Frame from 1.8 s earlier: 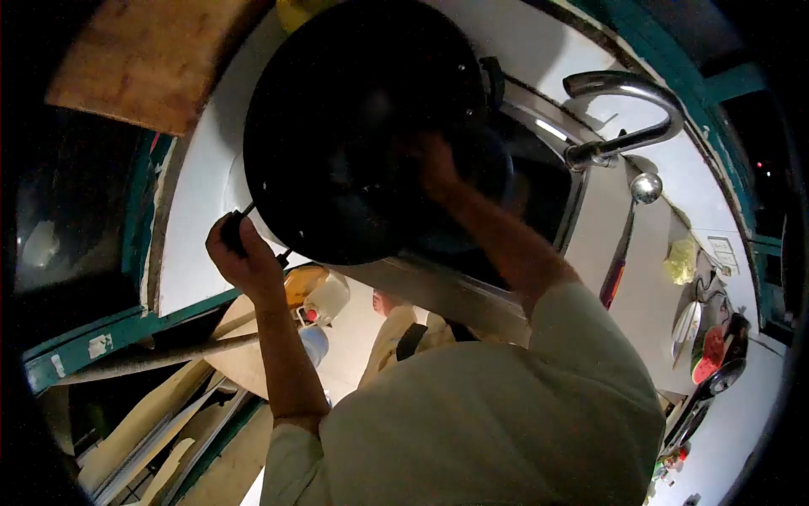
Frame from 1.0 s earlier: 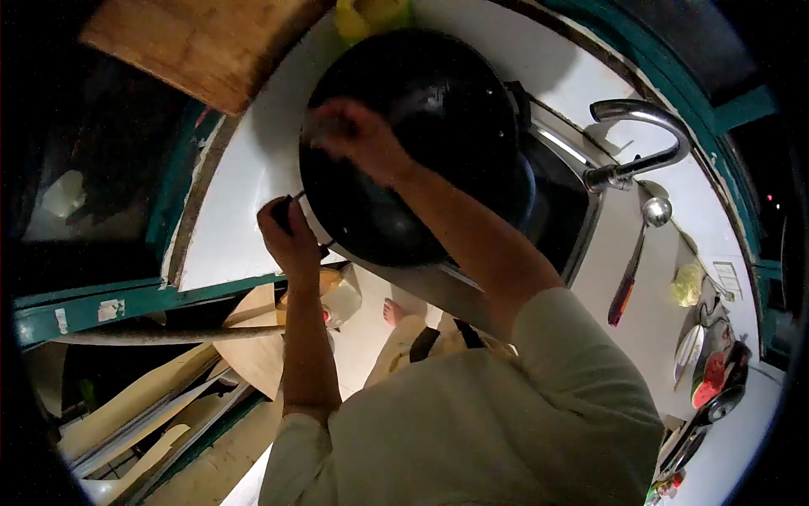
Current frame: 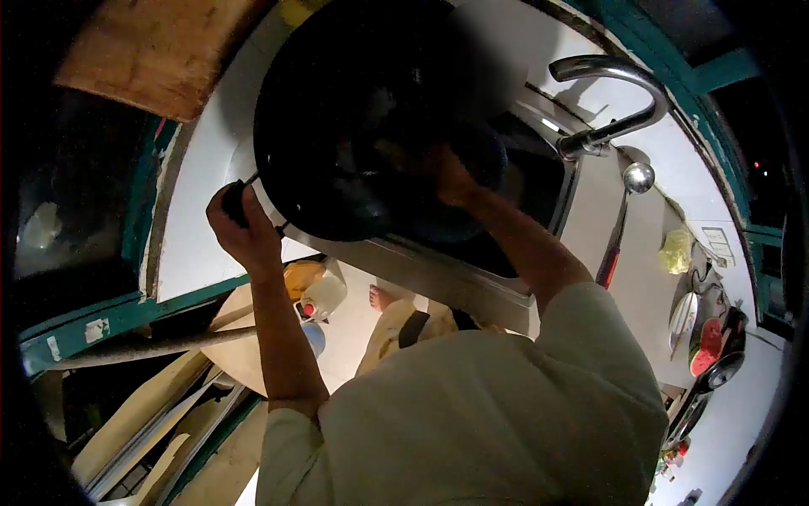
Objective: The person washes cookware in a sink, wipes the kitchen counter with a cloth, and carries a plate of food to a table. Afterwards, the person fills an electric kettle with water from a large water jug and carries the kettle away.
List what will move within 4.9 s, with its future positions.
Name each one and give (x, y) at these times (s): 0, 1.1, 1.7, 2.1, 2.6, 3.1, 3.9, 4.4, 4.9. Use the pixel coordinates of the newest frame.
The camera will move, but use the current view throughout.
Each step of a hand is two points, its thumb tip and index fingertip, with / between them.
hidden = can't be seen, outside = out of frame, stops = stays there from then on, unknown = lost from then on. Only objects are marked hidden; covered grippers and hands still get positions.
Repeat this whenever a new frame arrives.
large black wok: (369, 114) (341, 112) (345, 120) (357, 120) (354, 126) (350, 122) (336, 132) (338, 133) (334, 139)
beige dishcloth: (402, 154) (458, 180) (314, 186) (422, 87) (312, 199) (443, 92) hidden hidden hidden
left hand: (249, 189)/(230, 187) (219, 175)/(201, 171) (232, 179)/(215, 177) (236, 183)/(222, 182) (237, 195)/(225, 194) (236, 200)/(219, 201) (232, 224)/(226, 226) stops
right hand: (431, 172)/(417, 161) (456, 191)/(447, 173) (313, 199)/(307, 183) (434, 62)/(427, 62) (317, 210)/(300, 202) (427, 101)/(423, 83) (457, 169)/(456, 155) (439, 186)/(441, 174) (449, 222)/(447, 213)

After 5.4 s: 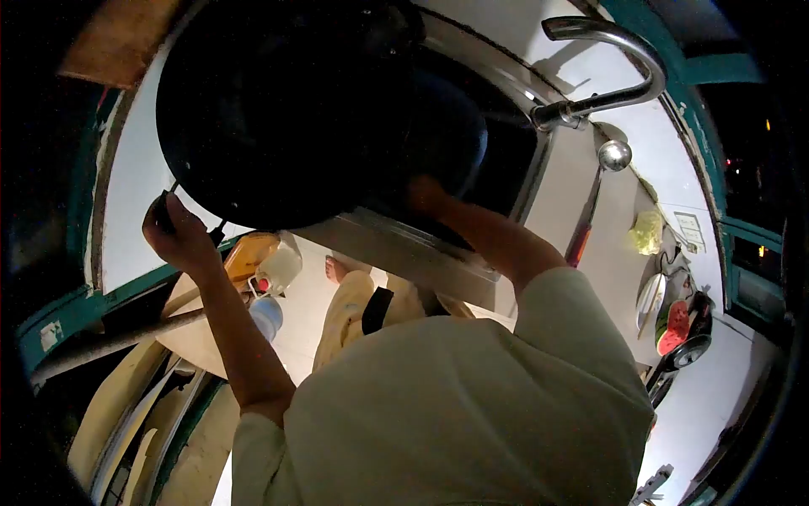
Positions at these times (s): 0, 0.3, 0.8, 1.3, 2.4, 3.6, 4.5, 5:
large black wok: (284, 101) (284, 102) (275, 118) (267, 126) (324, 101) (360, 105) (369, 120) (384, 124)
blue plastic basin: (437, 142) (437, 142) (413, 148) (418, 160) (439, 146) stops
left hand: (174, 197)/(167, 201) (172, 197)/(164, 200) (171, 198)/(163, 200) (175, 195)/(163, 196) (215, 194)/(210, 197) (436, 22)/(462, 17) (264, 190)/(276, 198) (257, 191)/(274, 200)
right hand: (411, 200)/(412, 196) (410, 189)/(412, 186) (480, 176)/(479, 171) (519, 132)/(523, 131) (601, 152)/(604, 125) (458, 27)/(452, 25) (485, 119)/(493, 116) (523, 133)/(521, 128)

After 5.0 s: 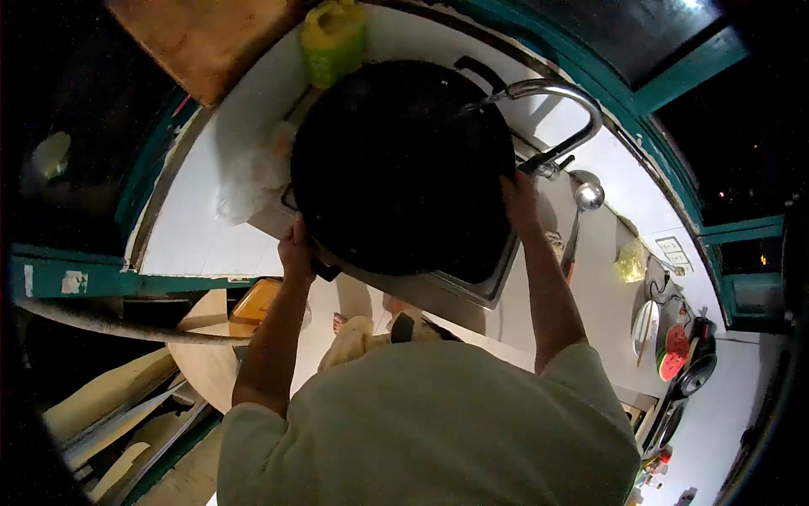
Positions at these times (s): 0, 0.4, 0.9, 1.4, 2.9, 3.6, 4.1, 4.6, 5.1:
large black wok: (403, 167) (398, 169) (400, 187) (390, 152) (372, 116) (375, 128) (308, 206) (604, 449) (642, 496)
left hand: (299, 216)/(311, 227) (290, 181)/(293, 200) (294, 212)/(297, 228) (280, 168)/(268, 172) (350, 118)/(315, 90) (324, 359)/(279, 349) (160, 459)/(137, 437) outside/(423, 495) (655, 457)/(652, 457)
right hand: (503, 178)/(503, 175) (489, 198)/(492, 193) (499, 200)/(501, 201) (462, 205)/(468, 200) (373, 203)/(362, 207) (362, 202)/(353, 210) (382, 231)/(373, 231) (595, 443)/(594, 444) (614, 494)/(613, 493)

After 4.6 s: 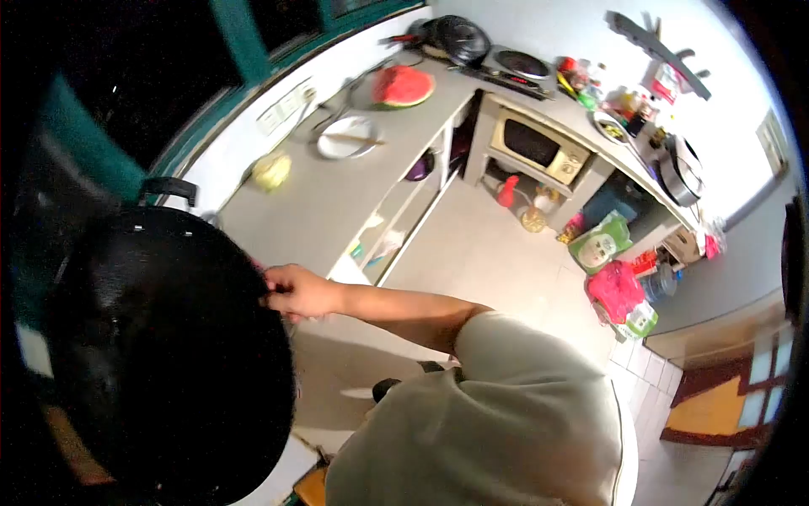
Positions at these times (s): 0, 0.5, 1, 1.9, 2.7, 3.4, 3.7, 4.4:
large black wok: (171, 357) (488, 124) (530, 46) (532, 43) (444, 75) stops
beige dishcloth: (222, 279) (222, 279) (222, 279) (222, 279) (222, 279) (222, 279) (220, 285) (198, 346)
left hand: (165, 486)/(161, 478) (372, 142)/(371, 149) (462, 36)/(458, 36) (481, 39)/(478, 40) (475, 131)/(471, 134) (460, 372)/(463, 376) (422, 426)/(422, 428) (298, 493)/(298, 495)
right hand: (267, 304)/(280, 299) (545, 154)/(544, 157) (577, 92)/(577, 96) (556, 69)/(556, 72) (486, 122)/(480, 125) (286, 264)/(277, 268) (227, 292)/(218, 290) (178, 335)/(188, 334)

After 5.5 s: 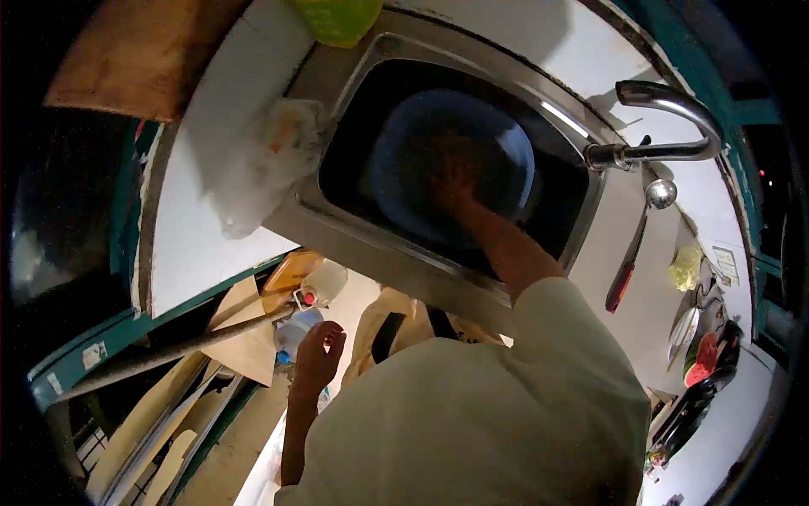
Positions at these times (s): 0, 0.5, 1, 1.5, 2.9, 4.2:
beige dishcloth: (449, 164) (438, 173) (442, 179) (485, 136) (531, 134) (450, 142)
chrome faucet lever: (642, 145) (642, 145) (644, 168) (643, 160) stops
left hand: (342, 336)/(337, 331) (385, 211)/(395, 216) (441, 156)/(450, 158) (494, 115)/(490, 97) (521, 99)/(516, 80) (442, 121)/(457, 123)
right hand: (433, 183)/(434, 163) (428, 197)/(420, 184) (643, 158)/(650, 166) (555, 164)/(554, 152) (578, 123)/(574, 104) (461, 106)/(463, 111)

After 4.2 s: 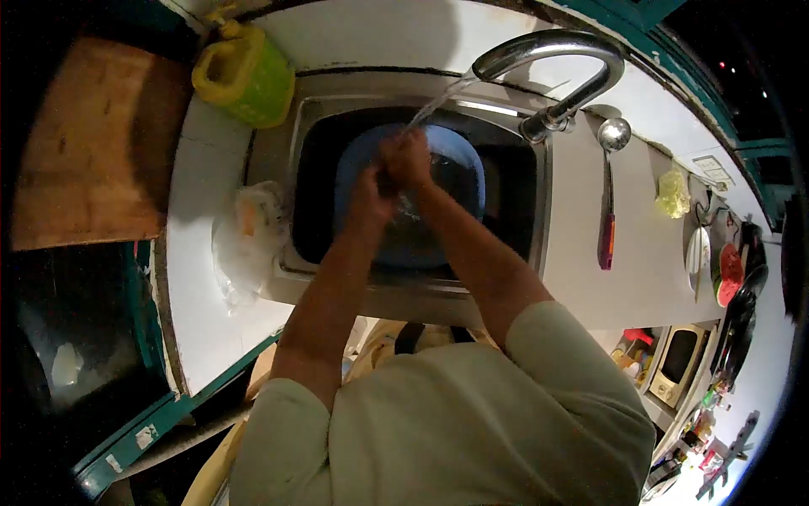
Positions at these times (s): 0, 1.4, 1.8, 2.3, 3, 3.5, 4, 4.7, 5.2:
beige dishcloth: (391, 175) (413, 167) (403, 140) (423, 159) (403, 190) (388, 187) (422, 260) (638, 332) (671, 249)
left hand: (375, 160)/(390, 155) (396, 153)/(406, 148) (391, 124)/(402, 124) (414, 156)/(431, 156) (418, 190)/(419, 177) (422, 198)/(407, 170) (417, 256)/(418, 251) (652, 305)/(646, 291) (617, 239)/(617, 206)
right hand: (387, 139)/(393, 141) (419, 152)/(426, 152) (584, 127)/(584, 126) (478, 174)/(458, 168) (375, 163)/(372, 167) (362, 169)/(368, 167) (449, 248)/(446, 233) (640, 344)/(633, 326) (669, 244)/(675, 238)

